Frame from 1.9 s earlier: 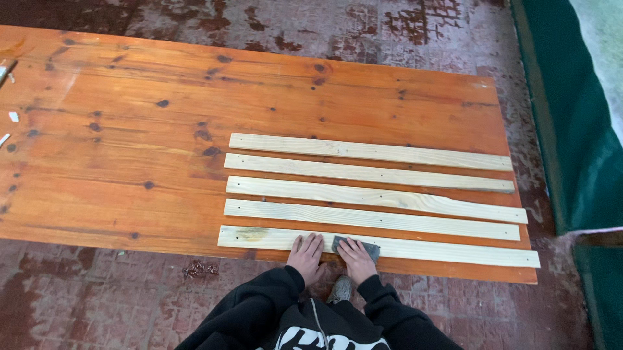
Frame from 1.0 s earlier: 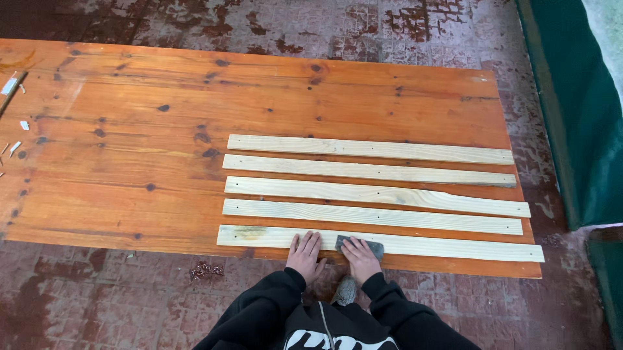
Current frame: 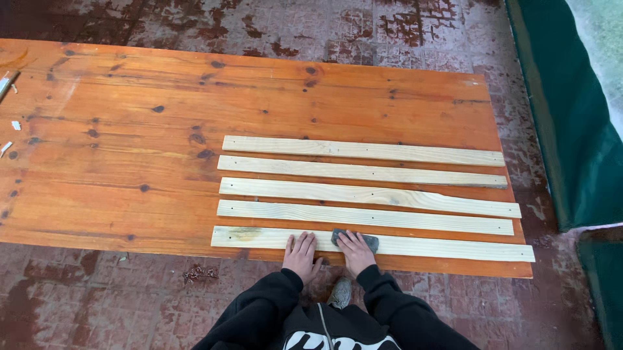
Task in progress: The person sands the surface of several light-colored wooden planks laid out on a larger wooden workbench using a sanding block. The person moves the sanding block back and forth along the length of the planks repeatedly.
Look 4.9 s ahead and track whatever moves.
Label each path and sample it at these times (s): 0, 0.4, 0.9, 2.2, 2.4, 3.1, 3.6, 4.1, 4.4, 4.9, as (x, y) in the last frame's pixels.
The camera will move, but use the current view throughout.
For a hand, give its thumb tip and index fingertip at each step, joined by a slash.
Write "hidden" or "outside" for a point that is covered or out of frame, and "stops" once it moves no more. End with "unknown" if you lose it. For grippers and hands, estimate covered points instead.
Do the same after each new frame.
gray sanding block: (355, 241) (355, 248) (354, 245) (370, 245) (364, 243) (371, 241) (383, 243) (380, 249) (380, 242) (384, 249)
left hand: (322, 258)/(316, 239) (323, 259)/(317, 239) (324, 259)/(318, 238) (341, 261)/(342, 245) (343, 261)/(343, 244) (353, 253)/(345, 240) (354, 254)/(346, 240) (353, 261)/(344, 239) (350, 259)/(345, 239) (348, 261)/(344, 239)
right hand: (343, 249)/(336, 240) (344, 257)/(336, 247) (343, 253)/(334, 242) (358, 253)/(351, 242) (352, 252)/(345, 242) (358, 250)/(351, 241) (372, 254)/(364, 245) (370, 260)/(361, 249) (368, 249)/(361, 240) (372, 257)/(365, 246)

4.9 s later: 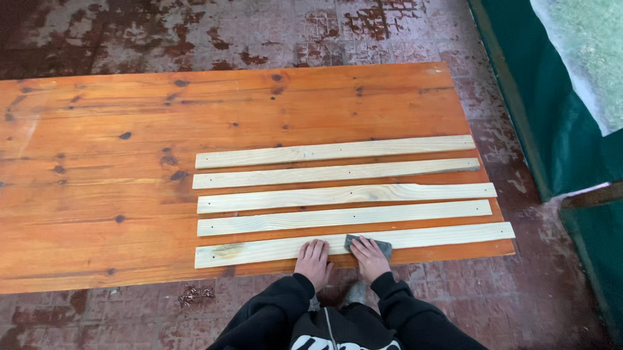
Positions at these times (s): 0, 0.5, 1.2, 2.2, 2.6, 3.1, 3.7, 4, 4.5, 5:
gray sanding block: (368, 246) (361, 244) (343, 244) (359, 243) (360, 246) (364, 243) (369, 241) (373, 248) (369, 242) (375, 242)
left hand: (334, 264)/(327, 242) (336, 254)/(330, 242) (333, 263)/(321, 242) (334, 263)/(324, 241) (342, 265)/(334, 240) (348, 263)/(339, 242) stops
right hand: (358, 256)/(349, 246) (352, 257)/(342, 247) (333, 257)/(324, 249) (350, 256)/(340, 246) (351, 258)/(341, 249) (357, 258)/(346, 247) (359, 253)/(349, 243) (364, 262)/(353, 250) (359, 254)/(349, 244) (364, 252)/(355, 242)

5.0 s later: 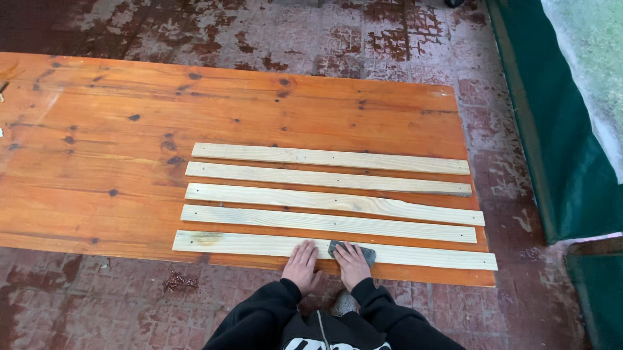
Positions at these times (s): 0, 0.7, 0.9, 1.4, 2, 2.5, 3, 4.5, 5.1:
gray sanding block: (351, 253) (362, 250) (356, 253) (359, 250) (360, 251) (368, 251) (372, 252) stops
left hand: (323, 271)/(318, 248) (331, 275)/(326, 250) (333, 273)/(329, 250) (335, 274)/(332, 248) (342, 273)/(336, 247) (340, 274)/(335, 248) (341, 272)/(336, 248) (348, 271)/(345, 250) (348, 269)/(345, 249)
right hand: (339, 261)/(332, 251) (350, 259)/(342, 249) (344, 264)/(337, 252) (347, 258)/(341, 249) (347, 261)/(341, 250) (356, 259)/(348, 248) (360, 260)/(353, 250) (363, 264)/(354, 253) (365, 262)/(358, 251)

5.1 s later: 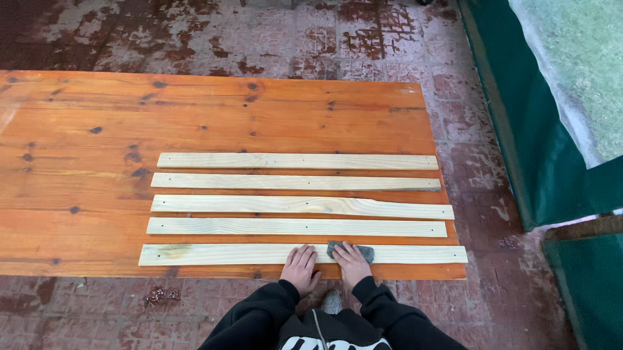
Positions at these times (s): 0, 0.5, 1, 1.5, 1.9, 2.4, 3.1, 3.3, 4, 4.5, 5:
gray sanding block: (350, 252) (360, 254) (365, 256) (365, 258) (361, 253) (373, 252) (376, 253) (373, 256) (375, 255) (373, 254) (378, 251)
left hand: (321, 272)/(316, 252) (329, 277)/(327, 255) (332, 274)/(327, 255) (339, 273)/(335, 252) (341, 269)/(336, 251) (347, 272)/(344, 252) (348, 271)/(345, 254) (348, 270)/(345, 253) (344, 266)/(342, 254) (341, 270)/(343, 252) (345, 256)/(344, 250)
right hand: (340, 263)/(332, 252) (348, 263)/(341, 253) (355, 268)/(346, 257) (356, 271)/(346, 260) (351, 265)/(342, 256) (363, 263)/(354, 254) (366, 261)/(357, 253) (364, 266)/(354, 256) (364, 264)/(356, 253) (362, 262)/(355, 250) (368, 259)/(360, 249)

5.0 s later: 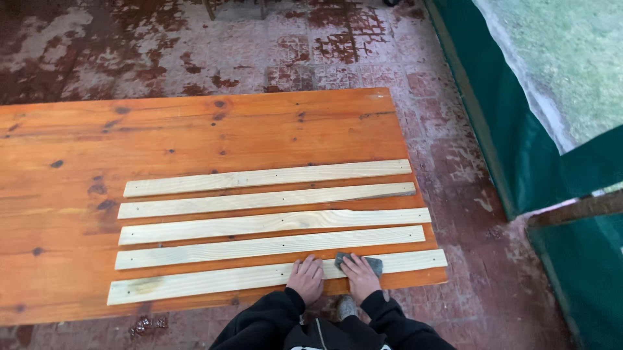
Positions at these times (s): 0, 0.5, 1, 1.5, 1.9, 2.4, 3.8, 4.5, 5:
gray sanding block: (358, 263) (367, 264) (372, 263) (375, 268) (367, 266) (372, 263) (371, 264) (373, 266) (376, 262)
left hand: (323, 275)/(322, 268) (339, 285)/(337, 269) (351, 281)/(339, 267) (350, 284)/(341, 266) (349, 286)/(341, 265) (350, 284)/(341, 266) (353, 289)/(345, 266) stops
right hand: (348, 274)/(340, 264) (359, 276)/(348, 268) (366, 276)/(355, 268) (367, 282)/(356, 272) (359, 279)/(348, 271) (364, 274)/(354, 267) (363, 276)/(353, 267) (364, 278)/(354, 269) (367, 273)/(358, 264)

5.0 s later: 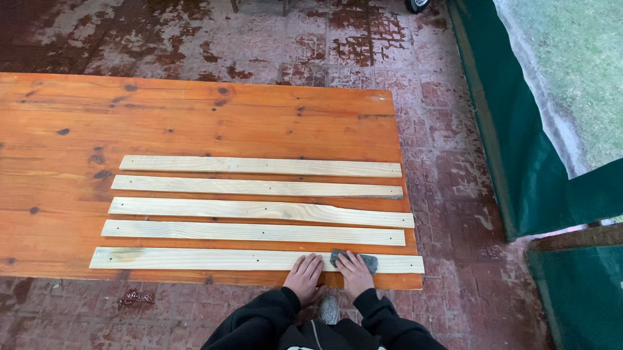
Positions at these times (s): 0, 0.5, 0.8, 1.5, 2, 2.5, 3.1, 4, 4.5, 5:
gray sanding block: (353, 261) (359, 263) (352, 262) (355, 264) (366, 265) (374, 267) (377, 271) (372, 265) (377, 267) (381, 264)
left hand: (327, 287)/(323, 261) (326, 287)/(323, 261) (327, 287)/(323, 261) (328, 288)/(324, 260) (342, 292)/(341, 265) (346, 289)/(342, 264) (346, 290)/(343, 265) (340, 297)/(339, 266) (350, 282)/(342, 265) (359, 283)/(361, 264)
right hand: (343, 270)/(335, 260) (349, 274)/(340, 265) (341, 273)/(333, 262) (345, 274)/(337, 264) (357, 275)/(347, 265) (366, 281)/(356, 269) (369, 283)/(358, 272) (361, 272)/(354, 261) (365, 279)/(357, 268) (371, 274)/(362, 265)

